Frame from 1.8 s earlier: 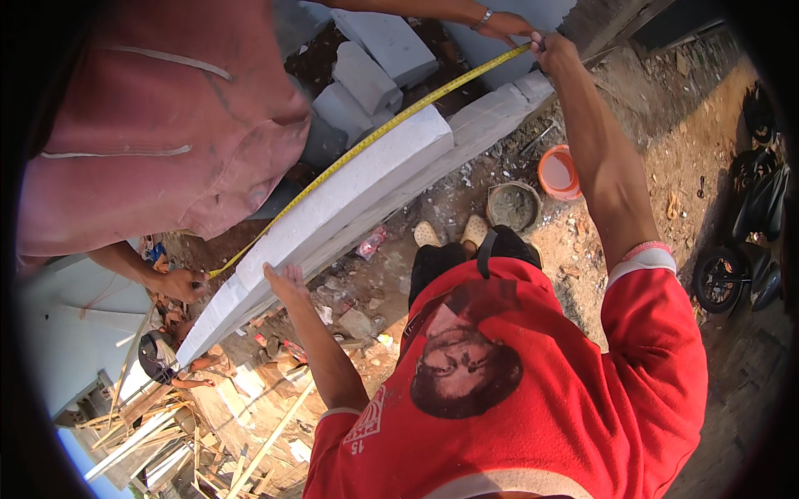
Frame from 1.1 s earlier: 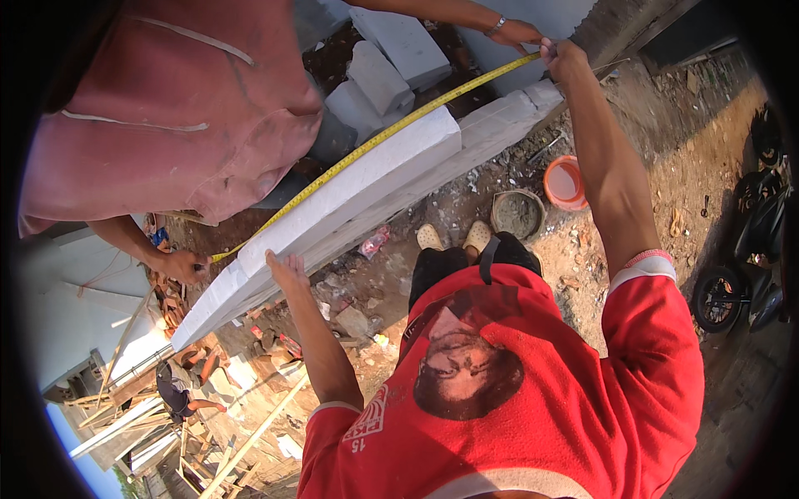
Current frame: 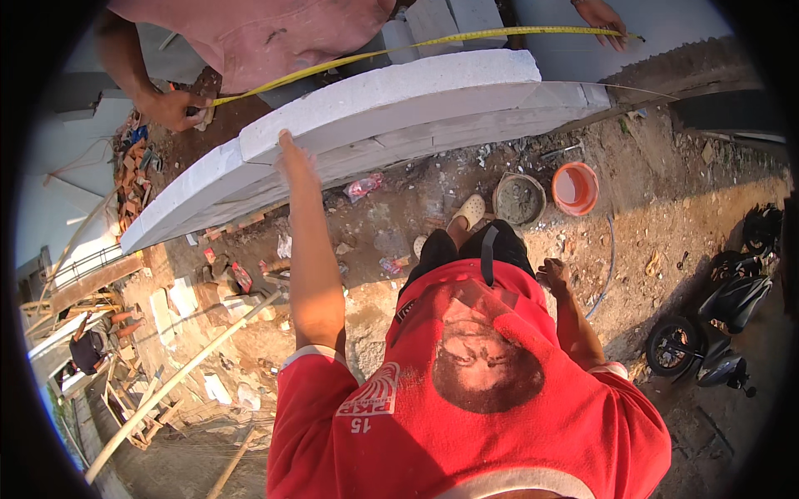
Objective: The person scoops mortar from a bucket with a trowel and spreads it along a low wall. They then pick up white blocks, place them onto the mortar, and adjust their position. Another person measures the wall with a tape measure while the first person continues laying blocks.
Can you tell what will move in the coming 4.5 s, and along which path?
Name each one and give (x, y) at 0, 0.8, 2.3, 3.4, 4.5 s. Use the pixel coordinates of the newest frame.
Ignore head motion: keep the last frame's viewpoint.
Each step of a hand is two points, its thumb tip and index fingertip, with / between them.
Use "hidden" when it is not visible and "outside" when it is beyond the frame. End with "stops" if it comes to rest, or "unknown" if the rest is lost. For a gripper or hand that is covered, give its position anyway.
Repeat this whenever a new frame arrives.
left hand: (283, 130)/(281, 144) (368, 123)/(358, 102) (402, 55)/(389, 67) (410, 54)/(391, 65) (435, 57)/(415, 52)
right hand: (546, 258)/(543, 261) (535, 106)/(529, 98) (532, 101)/(507, 102) (540, 125)/(533, 112) (498, 108)/(492, 104)

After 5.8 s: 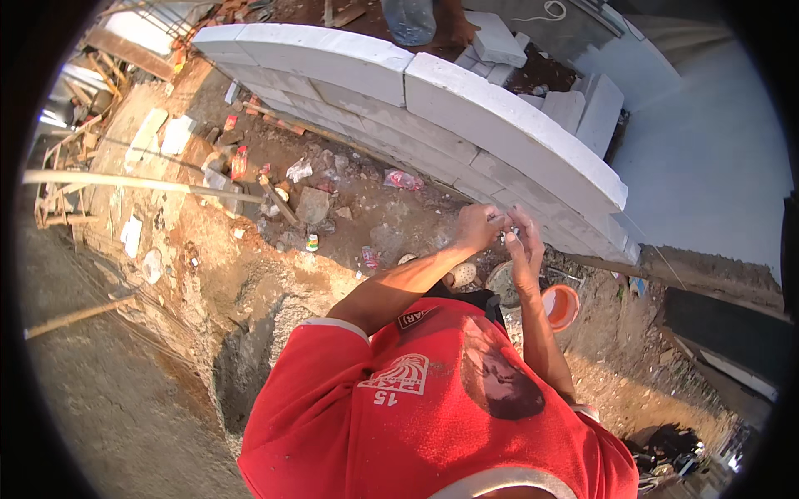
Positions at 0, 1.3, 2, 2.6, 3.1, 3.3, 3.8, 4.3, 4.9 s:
left hand: (505, 218)/(497, 221) (377, 244)/(367, 238) (564, 275)/(553, 274) (678, 284)/(685, 270) (702, 274)/(697, 262) (699, 272)/(695, 265) (690, 272)/(688, 275) stops
right hand: (508, 235)/(516, 211) (462, 402)/(461, 404) (478, 440)/(477, 437) (496, 438)/(495, 436) (590, 421)/(585, 419) (587, 412)/(583, 410) (653, 336)/(650, 335) (720, 274)/(726, 246) (729, 276)/(748, 244)

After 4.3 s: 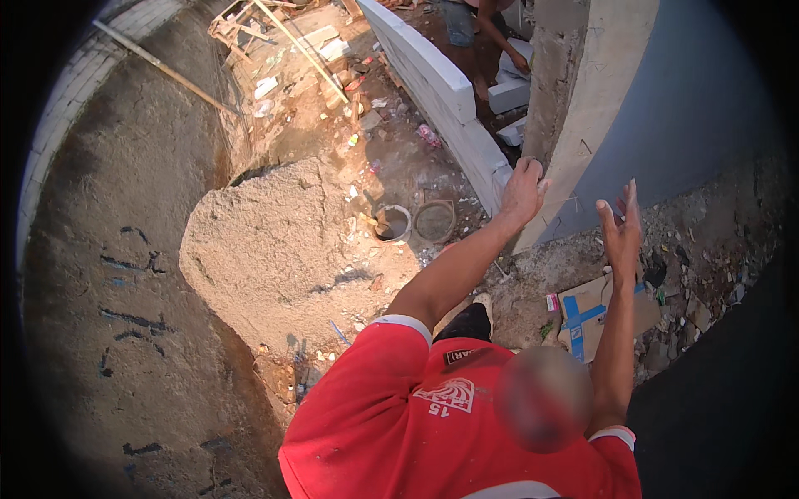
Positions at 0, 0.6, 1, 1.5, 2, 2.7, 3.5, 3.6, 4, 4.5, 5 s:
left hand: (547, 183)/(537, 174) (556, 194)/(544, 183) (551, 192)/(539, 183) (555, 192)/(542, 184) (560, 196)/(549, 189) (553, 205)/(544, 193) (555, 207)/(545, 196) (555, 207)/(545, 196) (542, 210)/(535, 191) (392, 353)/(389, 358) (342, 338)/(343, 342)
right hand: (603, 206)/(633, 188) (567, 144)/(625, 124) (559, 146)/(619, 124) (562, 145)/(623, 125) (573, 151)/(633, 131) (566, 166)/(620, 142) (572, 170)/(616, 148) (573, 170)/(617, 148) (571, 157)/(633, 139) (581, 148)/(637, 128) (610, 148)/(650, 144)

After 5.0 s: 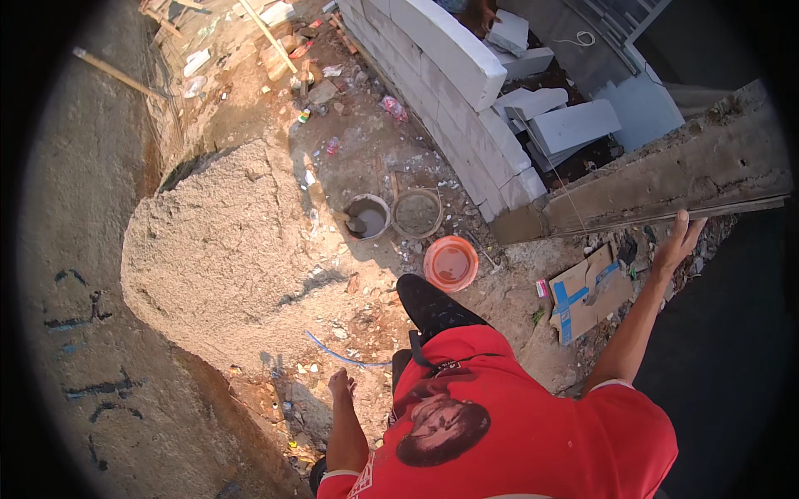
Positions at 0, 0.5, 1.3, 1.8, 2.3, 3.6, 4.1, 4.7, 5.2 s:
small white block piece: (507, 31) (507, 31) (507, 31) (507, 31) (507, 31) (473, 2) (361, 22) (279, 110) (282, 121)
left hand: (341, 365)/(341, 368) (277, 300)/(279, 303) (255, 159)/(258, 160) (261, 132)/(260, 133) (295, 96)/(295, 97) outside outside (234, 74)/(251, 73) (235, 76)/(253, 81)
right hand: (687, 212)/(707, 206) (700, 246)/(701, 239) (422, 268)/(433, 277) (419, 168)/(436, 170) (426, 81)/(441, 84) outside outside (303, 30)/(305, 37) (310, 30)/(314, 35)

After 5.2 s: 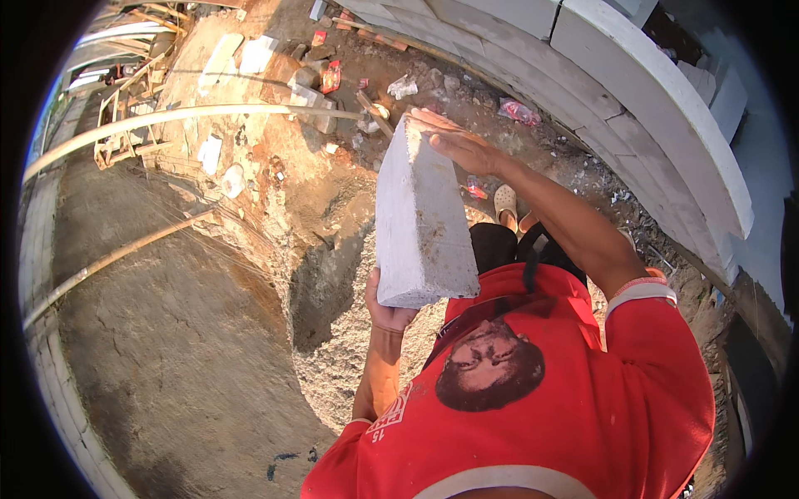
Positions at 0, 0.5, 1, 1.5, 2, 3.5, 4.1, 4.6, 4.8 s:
small white block piece: (422, 215) (434, 182) (459, 167) (524, 174) (613, 235) (601, 237) (573, 204) (600, 207) (604, 202)
trowel with wooden handle: hidden hidden (555, 282) (555, 282) (555, 282) (548, 279) (553, 266) (575, 288) (631, 276)
left hand: (370, 269)/(397, 248) (384, 215)/(408, 203) (397, 172)/(421, 170) (450, 142)/(464, 157) (512, 151)/(521, 179) (542, 170)/(569, 150) (514, 158)/(536, 136) (528, 163)/(544, 133) (529, 165)/(542, 132)
right hand: (436, 124)/(426, 113) (479, 186)/(449, 161) (516, 127)/(497, 111) (593, 201)/(573, 158) (596, 204)/(578, 181) (529, 272)/(521, 280) (535, 257)/(533, 260) (545, 288)/(545, 283) (594, 280)/(605, 280)

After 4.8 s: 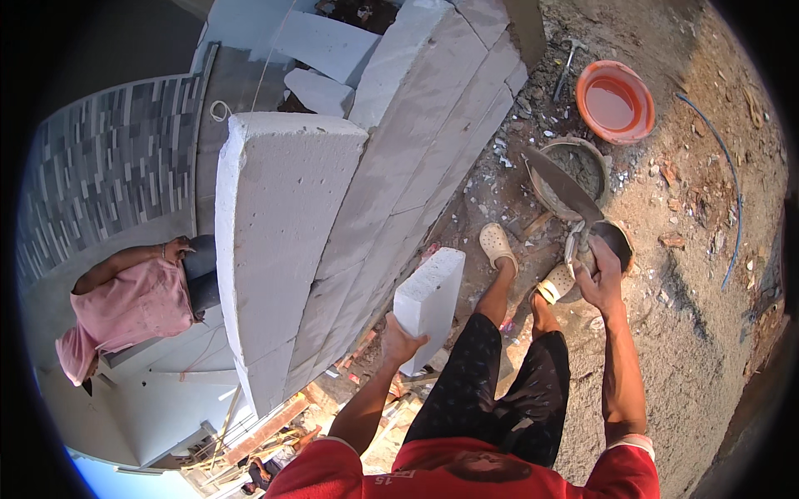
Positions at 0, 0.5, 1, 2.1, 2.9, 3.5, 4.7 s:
small white block piece: (429, 299) (433, 292) (424, 284) (427, 270) (443, 275) (430, 281) (455, 246)
trowel with wooden handle: (569, 197) (441, 75) outside (609, 273) (620, 231) (512, 138) (626, 238)
left hand: (427, 336)/(397, 315) (431, 332)/(403, 312) (424, 324)/(395, 301) (420, 305)/(397, 281) (433, 312)/(407, 286) (431, 317)/(403, 296) (441, 291)/(415, 261)
right hand: (578, 265)/(583, 236) (529, 83)/(490, 56) (554, 16)/outside (596, 298)/(601, 308) (606, 292)/(605, 277) (538, 192)/(542, 165) (616, 300)/(616, 283)

